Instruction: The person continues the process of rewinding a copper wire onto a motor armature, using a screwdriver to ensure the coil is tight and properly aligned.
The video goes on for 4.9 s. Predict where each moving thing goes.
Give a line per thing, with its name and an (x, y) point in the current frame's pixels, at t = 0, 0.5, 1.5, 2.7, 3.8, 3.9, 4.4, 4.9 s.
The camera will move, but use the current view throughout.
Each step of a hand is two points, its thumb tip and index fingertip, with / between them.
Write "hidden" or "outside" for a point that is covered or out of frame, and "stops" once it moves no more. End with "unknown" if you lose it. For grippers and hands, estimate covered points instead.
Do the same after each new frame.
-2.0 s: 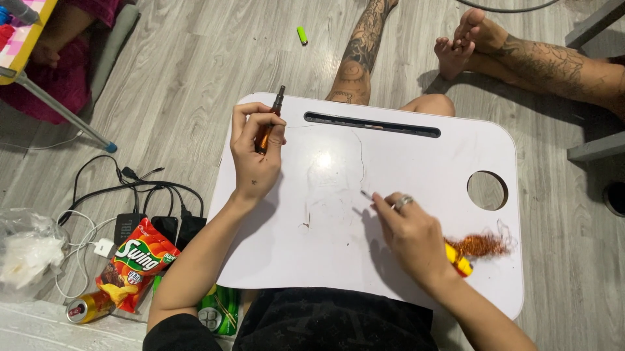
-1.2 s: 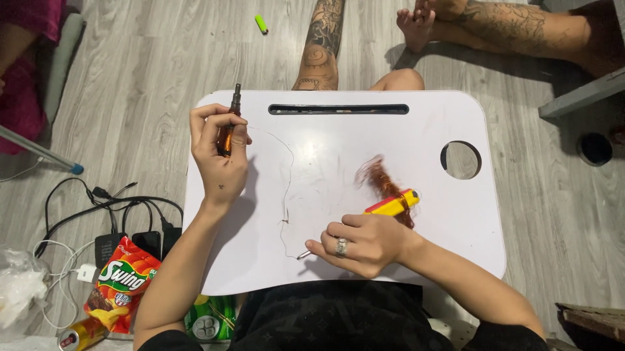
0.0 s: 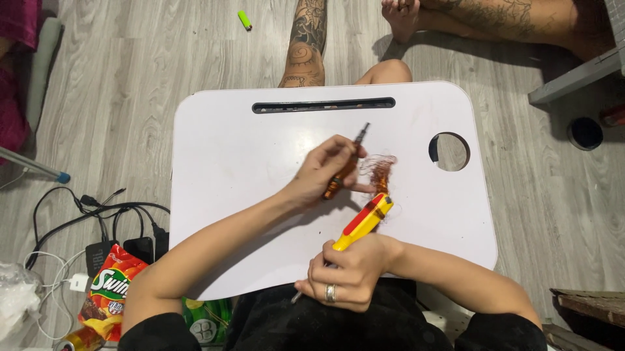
copper-wound motor armature: (344, 168) (395, 170) (287, 131) (296, 182) (320, 206) (317, 198) (312, 189) (310, 189)
yellow and red screwdriver: (352, 234) (351, 250) (376, 207) (384, 207) (397, 199) (398, 199) (400, 200) (393, 201)
tangled bundle of copper wire: (382, 177) (391, 151) (315, 132) (319, 125) stops
left hand: (352, 154)/(355, 155) (402, 181)/(407, 180) (302, 140)/(306, 142) (308, 196)/(301, 167) (326, 218)/(332, 197) (324, 207)/(328, 186) (325, 206)/(322, 179) (321, 199)/(324, 177)
right hand: (301, 282)/(300, 277) (294, 303)/(297, 298) (313, 207)/(316, 207) (329, 194)/(322, 193) (341, 184)/(336, 185) (337, 189)/(334, 190) (336, 193)/(334, 196) (332, 194)/(329, 195)

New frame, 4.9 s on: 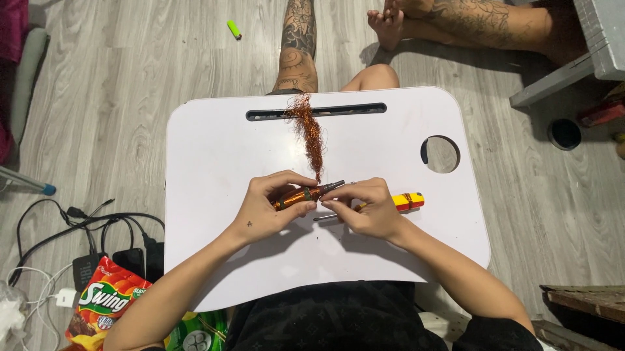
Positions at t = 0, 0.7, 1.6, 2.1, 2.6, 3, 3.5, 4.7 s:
copper-wound motor armature: (304, 196) (301, 223) (290, 208) (294, 234) (285, 197) (302, 220) (299, 215) (304, 221)
yellow and red screwdriver: (385, 206) (382, 206) (369, 220) (372, 218) (373, 211) (384, 202) (385, 195) (392, 195)
left hand: (314, 206)/(317, 184) (313, 242)/(316, 203) (295, 214)/(300, 197) (302, 251)/(312, 212) (303, 204)/(307, 190) (309, 239)/(321, 190) (310, 224)/(315, 202) (309, 234)/(312, 201)
right hand: (325, 200)/(322, 201) (319, 206)/(320, 203) (338, 207)/(323, 212) (323, 219)/(320, 212) (316, 209)/(311, 209) (316, 210)/(316, 210) (314, 208)/(325, 208) (317, 212)/(329, 213)

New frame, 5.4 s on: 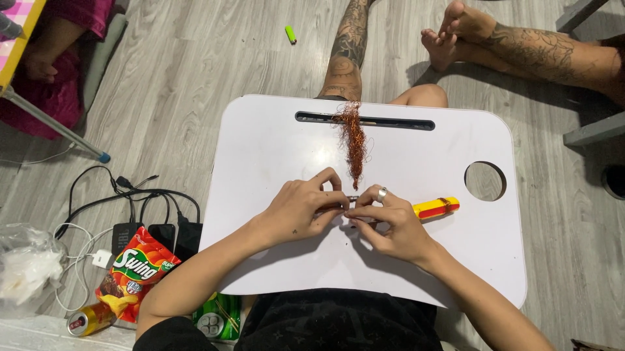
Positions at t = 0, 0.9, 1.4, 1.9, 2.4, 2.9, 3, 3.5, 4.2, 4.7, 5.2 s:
copper-wound motor armature: (332, 207) (333, 206) (326, 193) (329, 195) (335, 207) (339, 229) (339, 234) (333, 218) (326, 213) (326, 203) (315, 182)
yellow and red screwdriver: (418, 212) (401, 212) (400, 200) (401, 206) (374, 225) (383, 220) (383, 221) (383, 221) (400, 225) (393, 207) (392, 221)
left hand: (338, 209)/(344, 208) (347, 224)/(346, 208) (336, 210)/(334, 171) (338, 211)/(338, 180) (343, 222)/(345, 192) (346, 250)/(352, 219) (341, 252)/(353, 221) (342, 230)/(353, 218) (336, 227)/(344, 221) (331, 214)/(337, 209) (323, 192)/(328, 186)
right hand: (352, 219)/(347, 216) (349, 217)/(346, 215) (360, 204)/(356, 200) (357, 211)/(355, 211) (345, 224)/(348, 225) (356, 223)/(355, 220) (358, 222)/(357, 221) (356, 228)/(355, 225) (359, 220)/(353, 205) (379, 193)/(374, 190) (374, 223)/(373, 206)

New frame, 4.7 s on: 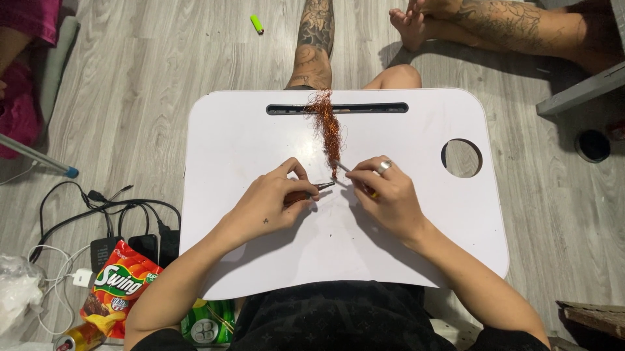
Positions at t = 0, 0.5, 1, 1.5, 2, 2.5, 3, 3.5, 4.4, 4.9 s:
copper-wound motor armature: (303, 194) (290, 174) (286, 163) (278, 156) (250, 137) (239, 136) (213, 125) (212, 127) (212, 124) (221, 126)
yellow and red screwdriver: (371, 191) (370, 205) (387, 201) (373, 201) (379, 211) (378, 203) (413, 221) (420, 188) (414, 199) (443, 191)
left hand: (309, 205)/(315, 200) (299, 184)/(303, 177) (293, 169)/(299, 170) (286, 159)/(290, 160) (259, 139)/(263, 137) (250, 132)/(254, 133) (226, 119)/(229, 119) (223, 121)/(226, 120) (223, 119)/(226, 116) (233, 121)/(236, 119)
right hand: (356, 179)/(350, 176) (353, 210)/(350, 193) (360, 184)/(361, 177) (347, 200)/(351, 190) (354, 219)/(349, 211) (355, 210)/(353, 194) (378, 211)/(368, 198) (396, 194)/(385, 172) (394, 207)/(381, 181) (423, 175)/(420, 160)

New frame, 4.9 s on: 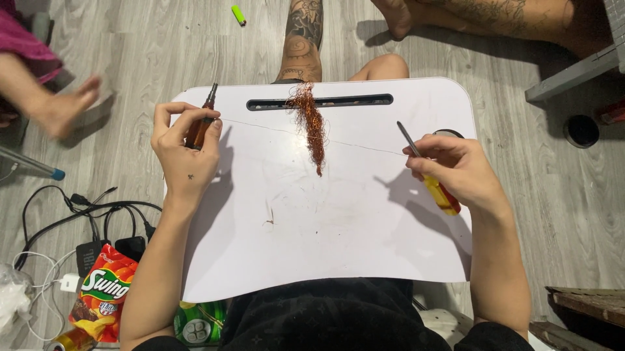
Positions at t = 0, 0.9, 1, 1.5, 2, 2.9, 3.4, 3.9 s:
copper-wound motor armature: (201, 123) (193, 120) (193, 120) (186, 118) (169, 115) (198, 131) (272, 166) (262, 151)
yellow and red screwdriver: (433, 181) (430, 161) (431, 164) (432, 178) (456, 169) (383, 211) (384, 217) (379, 218)
left hand: (214, 117)/(216, 115) (205, 115)/(208, 113) (205, 116)/(207, 113) (197, 114)/(199, 112) (181, 113)/(184, 108) (212, 124)/(213, 121) (284, 170)/(289, 168) (271, 153)/(275, 150)
right hand: (411, 165)/(408, 151) (431, 130)/(426, 126) (433, 131)/(422, 130) (410, 166)/(408, 160) (434, 168)/(448, 171) (331, 219)/(324, 216) (322, 231)/(321, 229) (447, 170)/(424, 199)

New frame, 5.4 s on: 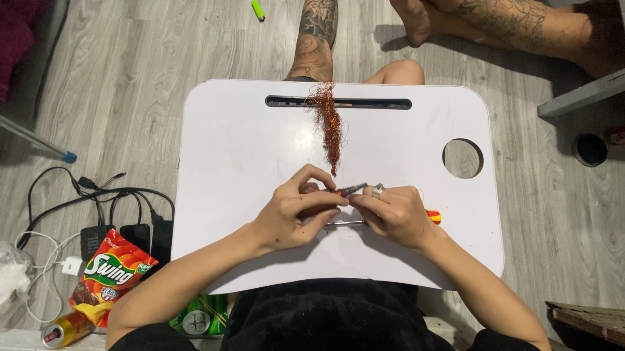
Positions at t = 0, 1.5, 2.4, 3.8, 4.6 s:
copper-wound motor armature: (330, 198) (332, 239) (321, 219) (328, 230) (308, 182)
left hand: (335, 210)/(346, 203) (337, 257)/(350, 189) (329, 237)/(341, 177) (337, 248)/(348, 202) (321, 193)/(321, 185)
right hand: (360, 201)/(357, 203) (347, 215)/(361, 214) (353, 209)/(353, 208) (355, 206)/(352, 206) (351, 217)/(351, 221)

